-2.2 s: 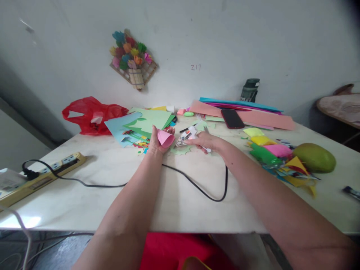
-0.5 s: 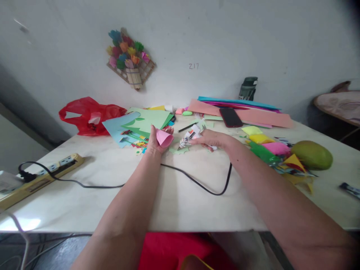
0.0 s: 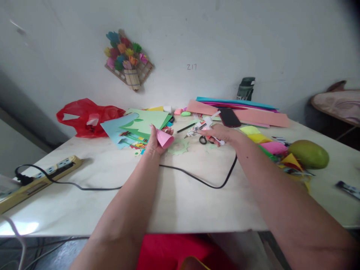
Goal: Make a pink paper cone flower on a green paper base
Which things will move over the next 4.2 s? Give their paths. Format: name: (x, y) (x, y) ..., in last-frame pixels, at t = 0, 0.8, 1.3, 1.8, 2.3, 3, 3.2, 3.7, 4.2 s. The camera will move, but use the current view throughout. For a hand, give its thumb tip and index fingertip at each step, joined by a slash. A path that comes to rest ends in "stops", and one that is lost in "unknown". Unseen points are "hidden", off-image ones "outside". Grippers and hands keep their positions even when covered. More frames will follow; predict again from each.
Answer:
pink paper cone: (164, 138) (174, 135) (175, 136) stops
white hot glue gun: (202, 125) (200, 130) (200, 133) (200, 134) (199, 136) hidden hidden hidden hidden
left hand: (151, 125)/(163, 129) (177, 125)/(177, 128) (180, 128)/(180, 132) (182, 129)/(182, 133) (183, 130)/(183, 135) (185, 131)/(184, 133) (184, 132)/(183, 133) stops
right hand: (198, 133)/(208, 138) (199, 136)/(205, 135) (206, 139)/(206, 130) (208, 137)/(206, 131) (206, 140)/(206, 133) (191, 141)/(191, 134) (184, 143)/(186, 138) (180, 145)/(182, 141) (180, 144)/(182, 142)

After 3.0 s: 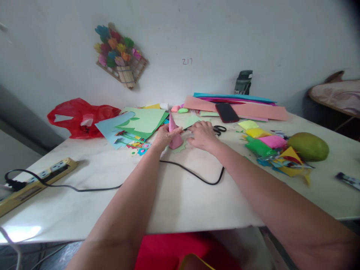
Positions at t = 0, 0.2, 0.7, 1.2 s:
right hand: (188, 138)/(189, 130) (181, 140)/(183, 135) (178, 143)/(180, 138) (177, 141)/(180, 139)

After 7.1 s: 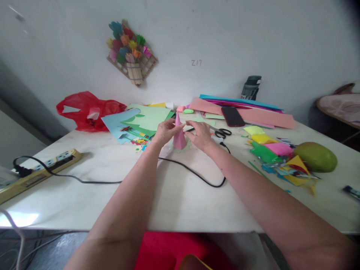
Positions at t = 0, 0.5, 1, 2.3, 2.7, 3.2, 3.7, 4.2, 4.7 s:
right hand: (187, 132)/(185, 123) (185, 122)/(179, 107) (176, 118)/(174, 107) (181, 146)/(185, 142) (182, 145)/(185, 141) (181, 146)/(184, 141) (180, 147)/(184, 140) (191, 133)/(185, 127) (171, 120)/(173, 109)

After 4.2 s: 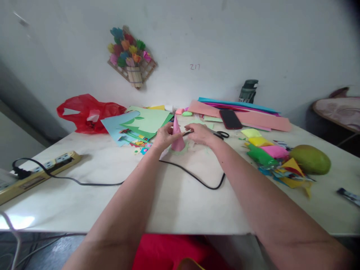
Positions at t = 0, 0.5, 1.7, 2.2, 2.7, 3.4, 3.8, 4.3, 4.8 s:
left hand: (183, 134)/(178, 129) (179, 135)/(176, 131) (169, 138)/(167, 134) (170, 144)/(168, 142) (169, 146)/(166, 146) (170, 145)/(169, 147) (170, 146)/(170, 147) unknown
right hand: (189, 136)/(183, 129) (169, 123)/(172, 112) (173, 122)/(169, 111) (174, 123)/(171, 111) (174, 127)/(173, 121) (177, 134)/(179, 133) stops

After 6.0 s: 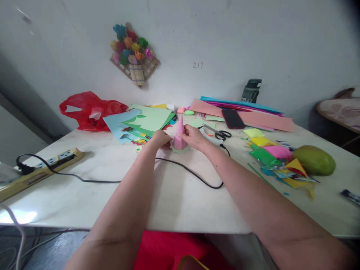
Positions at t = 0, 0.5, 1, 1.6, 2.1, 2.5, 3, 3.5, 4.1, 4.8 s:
left hand: (173, 140)/(173, 139) (173, 140)/(174, 133) (171, 140)/(175, 134) (173, 136)/(177, 128) (186, 132)/(183, 129) (185, 134)/(183, 130) (186, 137)/(185, 132) (186, 138)/(184, 134) (184, 138)/(184, 134) (181, 137)/(182, 134)
right hand: (179, 134)/(180, 132) (178, 134)/(180, 132) (179, 134)/(180, 132) (178, 135)/(180, 132) (191, 140)/(187, 138) (192, 139)/(191, 140) (190, 139)/(190, 140) (190, 139)/(188, 140) (190, 141)/(187, 142) (186, 140)/(186, 142)

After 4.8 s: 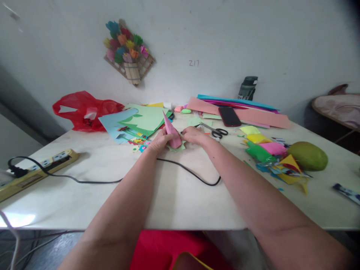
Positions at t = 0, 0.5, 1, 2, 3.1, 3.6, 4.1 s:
left hand: (177, 136)/(178, 133) (177, 135)/(178, 132) (175, 133)/(175, 129) (170, 134)/(167, 133) unknown
right hand: (182, 139)/(183, 141) (182, 139)/(182, 140) (187, 138)/(182, 135) (174, 138)/(176, 124) (176, 141)/(185, 137) (179, 151)/(180, 149) (177, 150)/(176, 149)

